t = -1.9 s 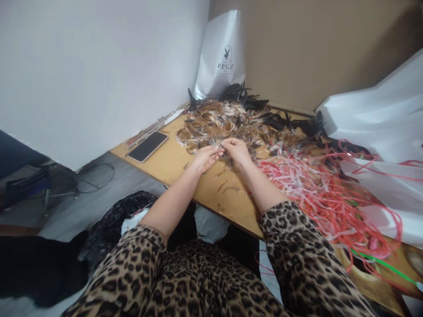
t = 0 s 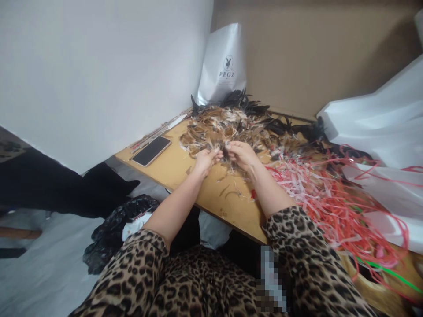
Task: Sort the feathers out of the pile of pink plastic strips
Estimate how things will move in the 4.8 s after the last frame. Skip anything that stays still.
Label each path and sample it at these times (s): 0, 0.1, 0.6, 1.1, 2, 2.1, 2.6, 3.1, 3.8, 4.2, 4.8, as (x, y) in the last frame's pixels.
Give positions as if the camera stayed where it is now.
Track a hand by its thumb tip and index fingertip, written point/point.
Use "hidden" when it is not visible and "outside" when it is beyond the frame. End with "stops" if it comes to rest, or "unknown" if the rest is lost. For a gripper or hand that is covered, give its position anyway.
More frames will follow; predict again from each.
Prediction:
bunch of brown feathers: (213, 145) (214, 145) (217, 144) (218, 145) (225, 142) (225, 142) (224, 145) (227, 144) (215, 145) (208, 142) (203, 141)
left hand: (220, 150)/(220, 151) (219, 149)/(220, 150) (221, 149)/(221, 150) (224, 151)/(223, 152) (228, 155)/(227, 158) (228, 156)/(228, 159) (230, 160)/(229, 164) (228, 158)/(229, 160) (220, 150)/(222, 150) (212, 146)/(214, 145) (208, 144)/(209, 142)
right hand: (226, 149)/(228, 150) (225, 148)/(227, 148) (222, 150)/(223, 149) (224, 148)/(224, 148) (224, 152)/(227, 155) (225, 152)/(228, 155) (222, 155)/(228, 157) (223, 153)/(228, 155) (221, 154)/(221, 146) (222, 152)/(223, 148) (221, 156)/(222, 155)

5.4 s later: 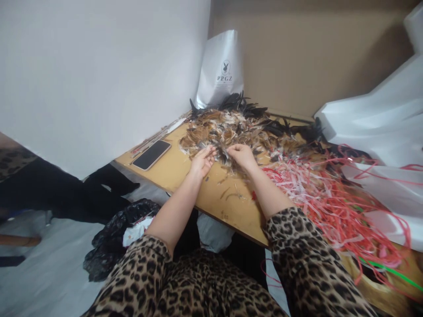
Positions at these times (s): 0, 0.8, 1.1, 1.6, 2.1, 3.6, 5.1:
bunch of brown feathers: (206, 144) (215, 148) (212, 147) (213, 148) (215, 147) (210, 146) (216, 147)
small dark feather: (223, 149) (246, 141) hidden hidden hidden hidden hidden
left hand: (210, 148)/(212, 146) (221, 155)/(222, 153) (218, 153)/(219, 151) (217, 154)/(218, 152) (219, 153)/(222, 152) (216, 151)/(217, 151) (221, 154)/(222, 153)
right hand: (227, 151)/(227, 152) (257, 131)/(245, 137) (355, 124)/(325, 128) (226, 149)/(226, 151) (225, 148)/(228, 151) (225, 156)/(225, 158) (225, 150)/(227, 151)

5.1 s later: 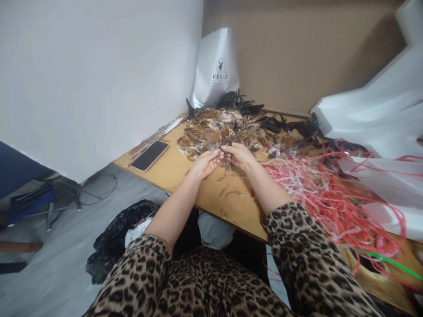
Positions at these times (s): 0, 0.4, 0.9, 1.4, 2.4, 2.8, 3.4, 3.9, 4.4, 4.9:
bunch of brown feathers: (213, 145) (213, 146) (215, 144) (214, 145) (220, 141) (206, 143) (201, 142) (207, 144) (213, 146) (217, 143)
left hand: (218, 153)/(220, 151) (219, 153)/(220, 153) (220, 152)/(220, 154) (220, 153)/(220, 155) (224, 154)/(223, 158) (214, 149)/(215, 150) (209, 146)/(209, 147) (213, 149)/(215, 150) (220, 153)/(220, 155) (221, 154)/(222, 156)
right hand: (222, 148)/(225, 149) (222, 149)/(226, 150) (224, 149)/(229, 148) (223, 148)/(229, 150) (221, 151)/(228, 154) (227, 148)/(228, 149) (216, 163)/(219, 163) (222, 150)/(223, 152) stops

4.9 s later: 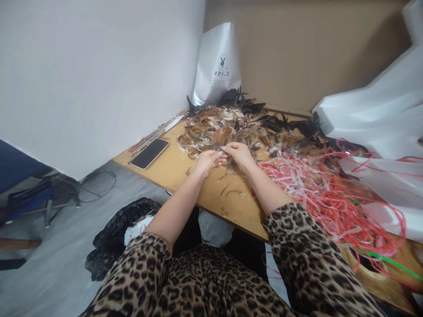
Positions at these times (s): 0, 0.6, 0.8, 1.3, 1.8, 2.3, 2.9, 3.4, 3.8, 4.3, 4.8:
right hand: (222, 148)/(224, 150) (229, 147)/(229, 149) (228, 155)/(230, 157) (227, 150)/(232, 152) (230, 143)/(236, 147) (227, 145)/(230, 150) (225, 147)/(227, 150) (224, 148)/(230, 150) (226, 147)/(228, 147) (223, 151)/(225, 152) (225, 148)/(227, 150)

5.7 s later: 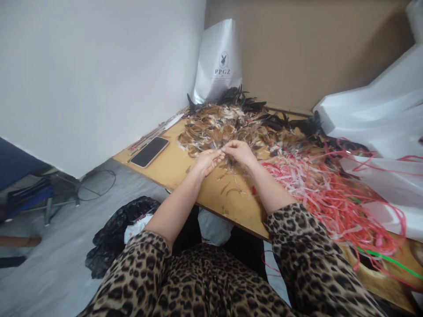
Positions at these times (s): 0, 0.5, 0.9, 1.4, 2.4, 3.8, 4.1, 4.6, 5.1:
bunch of brown feathers: (217, 143) (224, 139) (224, 139) (207, 138) (213, 142) (216, 138) (204, 138) (204, 138) (213, 141)
left hand: (222, 151)/(221, 153) (225, 151)/(224, 155) (227, 152)/(226, 155) (216, 144)/(216, 146) (219, 148)/(220, 148) (220, 147)/(219, 150) (213, 143)/(213, 145) (214, 144)/(215, 145) (220, 148)/(221, 149)
right hand: (221, 148)/(225, 149) (223, 147)/(231, 149) (223, 148)/(229, 150) (228, 149)/(229, 150) (233, 144)/(229, 142) (224, 145)/(223, 146) (222, 155)/(219, 153) (226, 148)/(225, 148) (229, 145)/(226, 144)

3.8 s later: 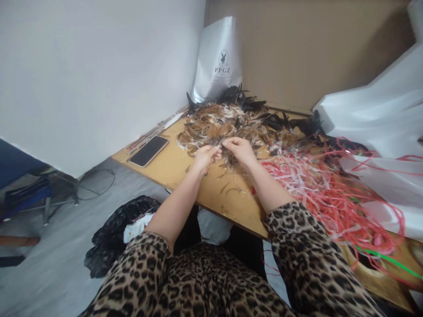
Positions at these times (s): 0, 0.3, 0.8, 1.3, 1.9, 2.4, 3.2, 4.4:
bunch of brown feathers: (215, 137) (203, 137) (204, 137) (213, 141) (213, 138) (212, 140) (220, 136) (226, 137)
left hand: (219, 146)/(219, 149) (212, 143)/(213, 144) (214, 143)/(214, 144) (220, 148)/(221, 148) (220, 145)/(220, 146) (219, 146)/(220, 147) (223, 148)/(222, 151) (227, 153)/(227, 156)
right hand: (224, 144)/(223, 146) (222, 155)/(218, 153) (226, 147)/(225, 147) (228, 144)/(226, 143) (222, 142)/(223, 145) (224, 141)/(225, 143) (223, 144)/(224, 146) (222, 148)/(226, 151)

